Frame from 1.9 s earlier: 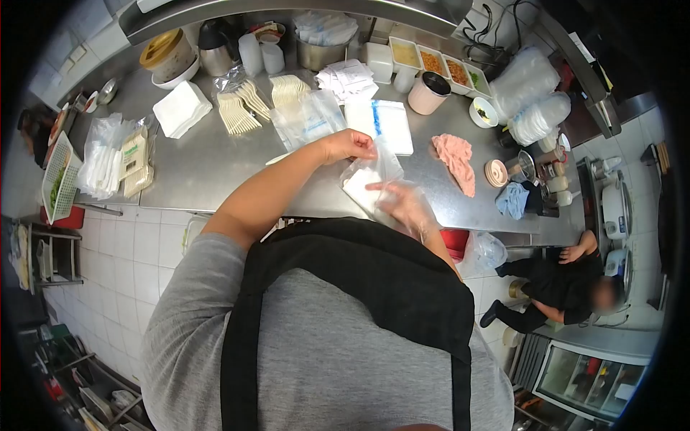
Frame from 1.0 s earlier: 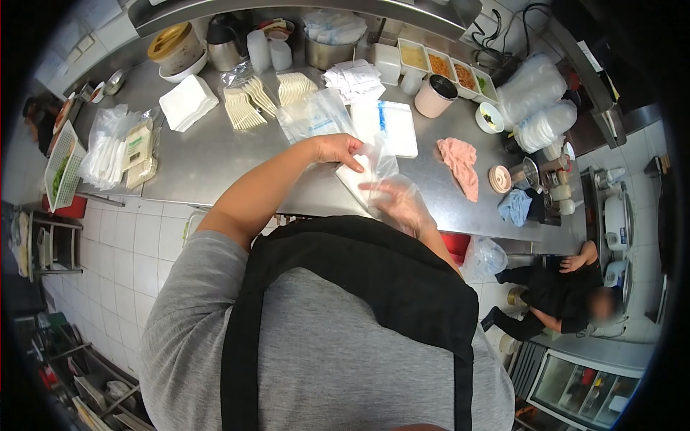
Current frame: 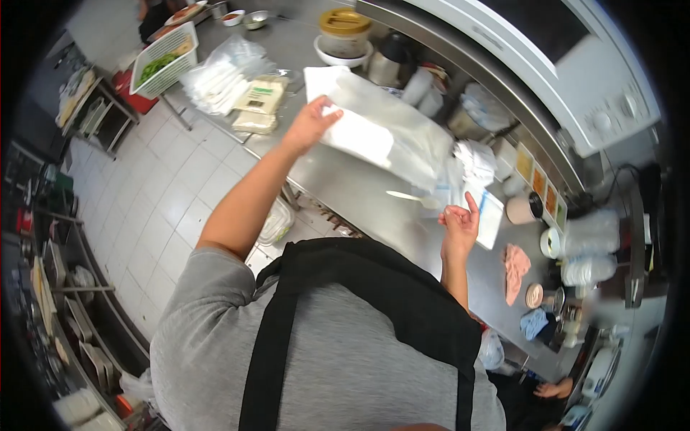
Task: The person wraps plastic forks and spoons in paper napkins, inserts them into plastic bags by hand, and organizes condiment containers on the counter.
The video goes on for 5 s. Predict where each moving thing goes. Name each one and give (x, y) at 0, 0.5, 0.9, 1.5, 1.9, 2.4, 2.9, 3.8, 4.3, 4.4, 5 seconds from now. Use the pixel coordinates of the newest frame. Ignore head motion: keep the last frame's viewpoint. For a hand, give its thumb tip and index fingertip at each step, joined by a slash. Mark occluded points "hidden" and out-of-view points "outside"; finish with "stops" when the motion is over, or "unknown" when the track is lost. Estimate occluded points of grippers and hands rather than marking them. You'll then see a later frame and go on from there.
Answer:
clear plastic bag: (379, 125) (219, 59) stops
cutlery rolled in white napkin: (356, 134) (211, 72) stops
white paper napkin: (333, 88) (333, 88) (333, 88) (333, 88) (333, 86) (334, 69) (350, 176) (354, 181) stops
cream plastic spoon: (413, 198) (413, 198) (413, 198) (413, 198) (413, 198) (413, 198) (413, 198) (423, 229) (439, 225) (439, 223) (461, 227)
left hand: (341, 113)/(337, 111) (193, 76)/(193, 80) (203, 66)/(185, 56) (287, 86)/(284, 68) (326, 102)/(325, 99) (329, 78)/(333, 76) (329, 204)/(337, 201) (418, 173)/(423, 172) (431, 176)/(434, 177) (427, 182)/(429, 182) (398, 235)/(408, 232)
right hand: (447, 210)/(466, 194) (381, 211)/(389, 198) (382, 209)/(391, 196) (382, 207)/(389, 196) (384, 207)/(390, 197) (384, 208)/(390, 198) (398, 208)/(404, 195) (429, 243)/(438, 235) (445, 239)/(450, 233) (445, 239)/(451, 231) (457, 239)/(463, 228)

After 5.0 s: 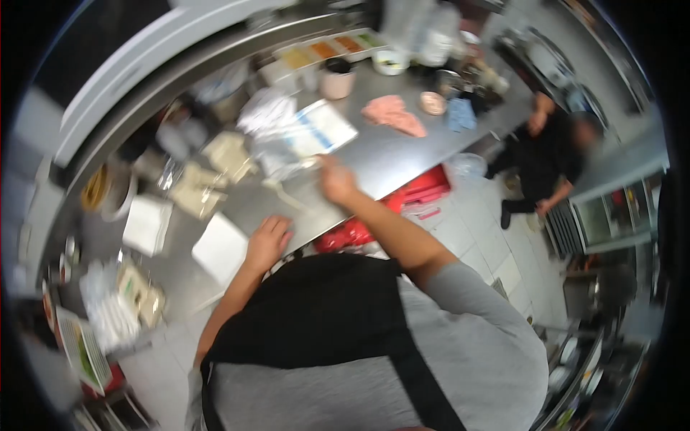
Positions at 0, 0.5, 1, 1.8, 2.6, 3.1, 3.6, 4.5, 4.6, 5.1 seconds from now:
white paper napkin: (221, 248) (221, 248) (221, 248) (225, 253) (218, 251) (223, 248) (322, 193) (422, 168) (415, 162) (393, 161)
cream plastic spoon: (315, 161) (320, 180) (280, 198) (228, 242) hidden hidden hidden hidden hidden hidden
cream plastic fork: (284, 194) (293, 205) (276, 209) (224, 246) hidden hidden hidden hidden hidden hidden
clear plastic bag: (285, 150) (285, 150) (285, 150) (285, 150) (285, 150) (285, 150) (285, 150) (289, 152) (290, 153) (247, 137)
left hand: (289, 235)/(289, 224) (274, 203)/(279, 190) (252, 217)/(244, 199) (237, 294)/(232, 282) (207, 269)/(201, 263) (207, 250)/(202, 248) (271, 173)/(268, 168) (321, 132)/(322, 129) (280, 136)/(282, 134) (234, 117)/(228, 115)
right hand: (325, 170)/(317, 158) (333, 188)/(329, 178) (295, 205)/(291, 196) (243, 239)/(238, 234) (223, 255)/(226, 244) (222, 237)/(210, 227) (334, 191)/(320, 175) (434, 173)/(427, 170) (428, 165)/(420, 164) (409, 166)/(397, 164)

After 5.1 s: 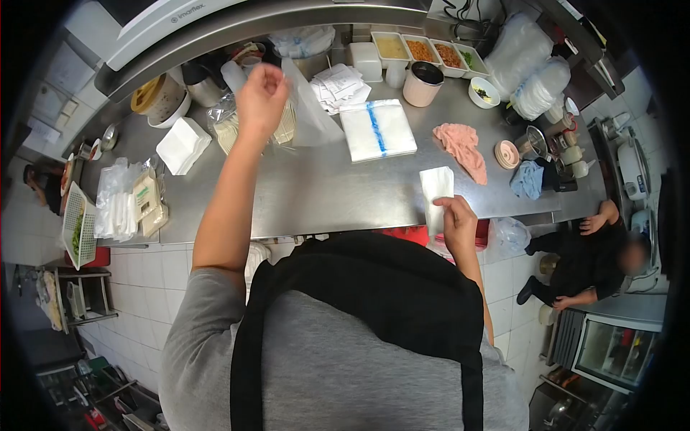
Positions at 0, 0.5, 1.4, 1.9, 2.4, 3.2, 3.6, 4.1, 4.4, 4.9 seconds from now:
white paper napkin: (437, 197) (433, 209) (394, 189) (379, 192) (379, 192) (406, 194) (401, 175) (372, 171) (378, 168) (344, 200)
clear plastic bag: (305, 106) (308, 128) (325, 153) (329, 192) (345, 195) (344, 197) (388, 166) (382, 147) (382, 147) (365, 192)
left hand: (291, 83)/(285, 78) (360, 130)/(357, 124) (353, 167)/(353, 162) (367, 185)/(365, 183) (364, 182)/(352, 182) (365, 185)/(379, 171) (398, 215)/(422, 196) (397, 212)/(423, 196) (402, 231)/(428, 218) (340, 163)/(339, 149)
right hand: (450, 209)/(439, 202) (446, 219)/(434, 211) (400, 195)/(394, 188) (370, 195)/(377, 187) (375, 195)/(383, 191) (403, 212)/(407, 202) (397, 199)/(394, 186) (385, 194)/(380, 174) (382, 194)/(383, 168) (365, 216)/(350, 200)

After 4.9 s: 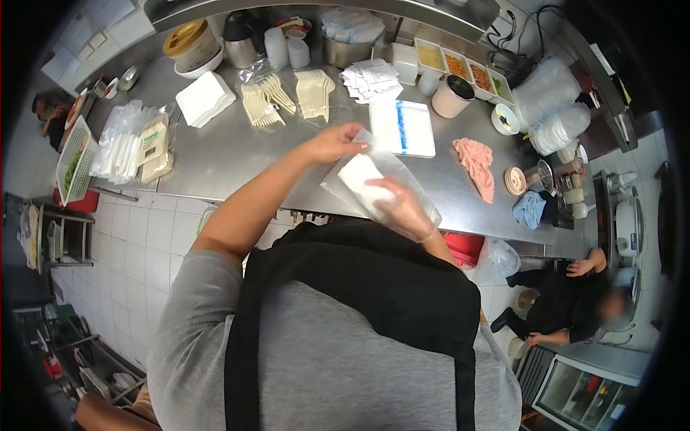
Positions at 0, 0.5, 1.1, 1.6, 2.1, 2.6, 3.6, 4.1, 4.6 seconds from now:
white paper napkin: (365, 182) (343, 194) (315, 158) (216, 157) (151, 183) (143, 187) (83, 129) (102, 159) (108, 148)
clear plastic bag: (379, 183) (369, 194) (344, 152) (241, 138) (170, 160) (157, 167) (82, 115) (104, 140) (110, 137)
left hand: (365, 149)/(365, 136) (361, 151)/(362, 146) (300, 151)/(304, 136) (199, 159)/(194, 141) (139, 185)/(133, 168) (134, 188)/(129, 178) (80, 149)/(75, 147) (118, 133)/(106, 127) (196, 119)/(193, 103)
right hand: (379, 204)/(368, 185) (364, 211)/(345, 198) (401, 186)/(408, 148) (338, 138)/(340, 123) (214, 113)/(220, 93) (179, 143)/(181, 125) (252, 150)/(252, 142) stops

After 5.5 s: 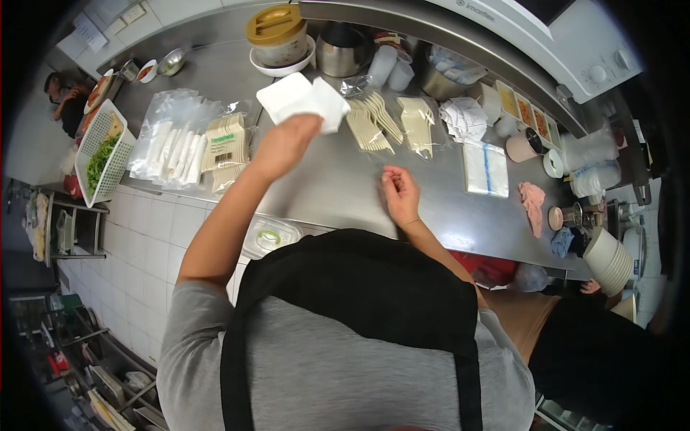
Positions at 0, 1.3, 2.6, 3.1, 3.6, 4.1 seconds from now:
white paper napkin: (325, 106) (340, 182) (339, 181) (338, 186) (340, 202) (339, 202)
cream plastic spoon: hidden (420, 185) (421, 195) (422, 182) (338, 191) (336, 193)
cream plastic fork: hidden (464, 192) (429, 185) (423, 186) (338, 192) (333, 193)
left hand: (310, 133)/(319, 124) (439, 216)/(442, 215) (326, 221)/(331, 209) (317, 232)/(323, 219) (312, 232)/(320, 226) (313, 231)/(317, 226)
right hand: (387, 177)/(387, 171) (465, 209)/(470, 205) (426, 199)/(436, 202) (422, 199)/(429, 199) (348, 203)/(350, 196) (347, 202)/(349, 197)

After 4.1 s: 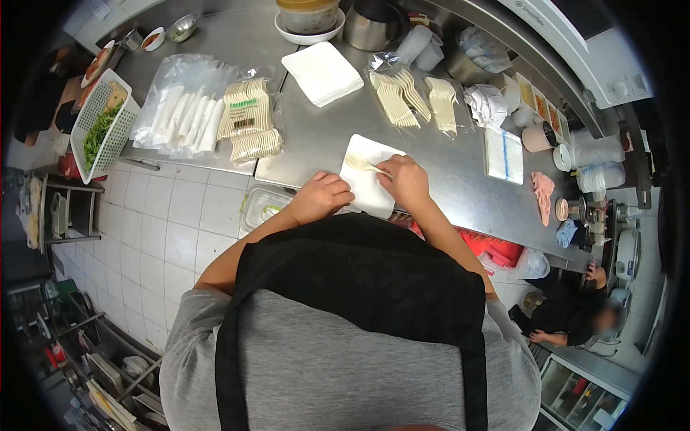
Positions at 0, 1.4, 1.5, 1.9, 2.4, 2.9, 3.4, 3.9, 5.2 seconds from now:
white paper napkin: (370, 176) (492, 205) (514, 218) (539, 237) (539, 229) stops
clear plastic bag: hidden hidden hidden hidden (515, 160) (518, 162) (522, 180) (520, 190) (525, 200)
left hand: (344, 204)/(349, 199) (470, 167)/(472, 161) (499, 180)/(499, 175) (538, 185)/(540, 183) (518, 163)/(519, 151) (513, 159)/(513, 156) (523, 184)/(519, 177) (528, 193)/(523, 187) (522, 210)/(519, 203)
right hand: (380, 176)/(381, 171) (492, 209)/(498, 188) (514, 223)/(517, 208) (536, 243)/(536, 234) (535, 234)/(534, 226) (536, 226)/(537, 218) (535, 226)/(535, 220) (535, 226)/(533, 221) (525, 209)/(521, 208)

